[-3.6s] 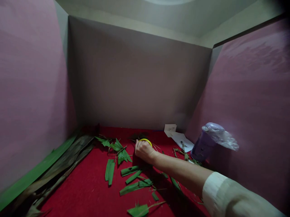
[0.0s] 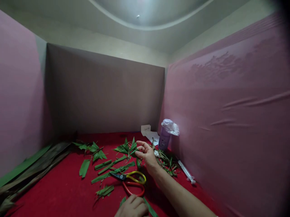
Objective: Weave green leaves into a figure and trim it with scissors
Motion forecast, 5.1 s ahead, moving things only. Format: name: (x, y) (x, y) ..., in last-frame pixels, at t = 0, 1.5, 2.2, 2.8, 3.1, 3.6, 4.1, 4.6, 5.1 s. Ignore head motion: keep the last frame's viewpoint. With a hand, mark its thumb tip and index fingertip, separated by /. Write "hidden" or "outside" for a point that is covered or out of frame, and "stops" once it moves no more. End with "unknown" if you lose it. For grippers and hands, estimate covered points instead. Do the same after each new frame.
woven green leaf figure: (127, 148) (121, 174) (122, 174) (123, 173) (121, 171) (121, 169) (119, 178) (119, 184) (120, 185)
right hand: (135, 153)/(137, 143) (127, 175)/(128, 161) (126, 176)/(126, 163) (130, 167)/(129, 162) (127, 169)/(132, 169) (128, 170)/(132, 169) (127, 177)/(129, 175) (126, 184)/(128, 181) (126, 184)/(128, 181)

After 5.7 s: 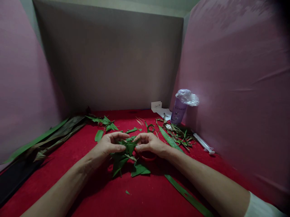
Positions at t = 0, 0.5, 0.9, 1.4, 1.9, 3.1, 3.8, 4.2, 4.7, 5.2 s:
right hand: (135, 149)/(135, 143) (135, 144)/(138, 143) (134, 141)/(137, 142) (135, 137)/(137, 142) (138, 133)/(136, 142) stops

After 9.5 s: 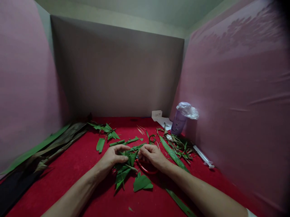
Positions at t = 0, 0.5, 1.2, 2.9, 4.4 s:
left hand: (130, 159)/(130, 149) (129, 159)/(130, 150) (130, 159)/(131, 149) (128, 154)/(128, 145) (127, 153)/(128, 144)
right hand: (140, 148)/(140, 156) (139, 148)/(140, 157) (141, 145)/(140, 156) outside (135, 150)/(135, 147)

